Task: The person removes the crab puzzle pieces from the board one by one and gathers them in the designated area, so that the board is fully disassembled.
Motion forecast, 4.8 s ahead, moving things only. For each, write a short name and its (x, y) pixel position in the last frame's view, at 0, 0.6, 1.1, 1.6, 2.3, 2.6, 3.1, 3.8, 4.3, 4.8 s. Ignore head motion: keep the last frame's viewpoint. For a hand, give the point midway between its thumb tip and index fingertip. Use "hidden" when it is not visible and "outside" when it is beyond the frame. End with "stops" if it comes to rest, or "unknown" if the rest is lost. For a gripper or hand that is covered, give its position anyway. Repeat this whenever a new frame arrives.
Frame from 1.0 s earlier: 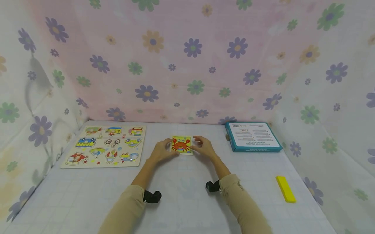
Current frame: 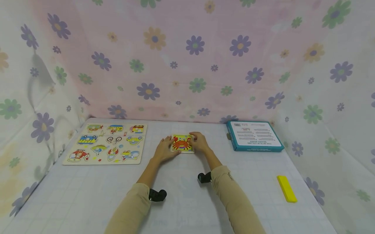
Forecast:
right hand: (191, 137) (194, 137) (194, 145) stops

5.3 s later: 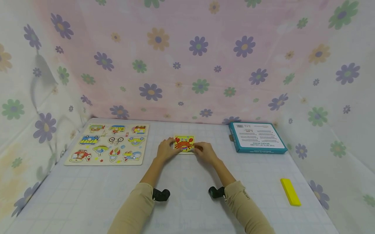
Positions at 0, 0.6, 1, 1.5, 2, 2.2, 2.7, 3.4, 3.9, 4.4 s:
crab leg corner puzzle piece: (192, 149) (192, 148) (192, 149) (193, 149) (195, 148) (202, 143) (211, 143) (211, 145) (215, 148) (217, 148)
right hand: (197, 148) (196, 149) (197, 148) (197, 149) (200, 147) (207, 143) (216, 143) (215, 145) (220, 147) (222, 148)

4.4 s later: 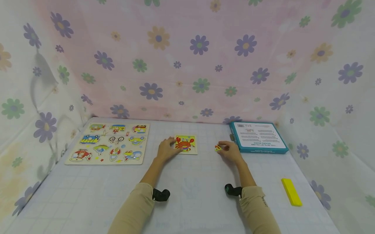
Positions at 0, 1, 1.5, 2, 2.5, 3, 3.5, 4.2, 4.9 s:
right hand: (222, 147) (226, 148) (211, 143) (193, 147) (193, 148) (194, 148) (191, 149) (191, 147) (191, 150)

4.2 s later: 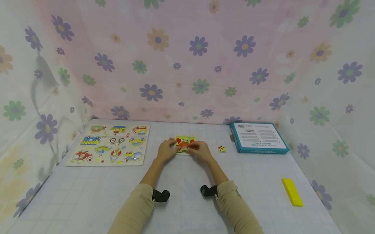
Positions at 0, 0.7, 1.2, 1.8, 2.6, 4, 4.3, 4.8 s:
crab belly edge puzzle piece: (184, 150) (185, 150) (194, 150) (215, 148) (213, 149) stops
right hand: (191, 148) (191, 151) (200, 148) (223, 146) (220, 147) (183, 149) stops

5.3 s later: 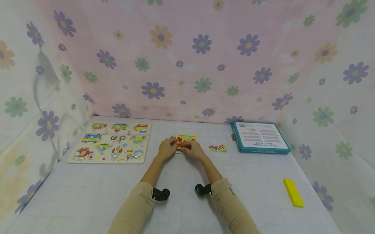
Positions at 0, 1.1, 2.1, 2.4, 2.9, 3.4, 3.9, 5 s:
crab leg corner puzzle piece: (179, 148) (180, 148) (181, 148) (196, 144) (205, 146) stops
right hand: (184, 148) (186, 148) (187, 148) (200, 144) (210, 146) (210, 146) (204, 143) (189, 144)

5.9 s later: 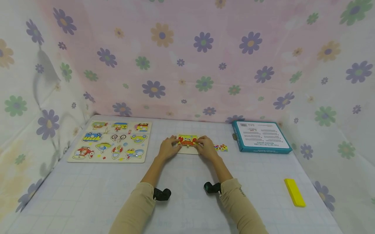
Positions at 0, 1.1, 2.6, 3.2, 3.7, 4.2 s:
crab claw puzzle piece: (195, 139) (194, 138) (194, 139) (217, 136) (223, 138) hidden
left hand: (184, 143) (185, 143) (193, 143) stops
right hand: (198, 144) (199, 141) (200, 140) (224, 135) (230, 137) (220, 135)

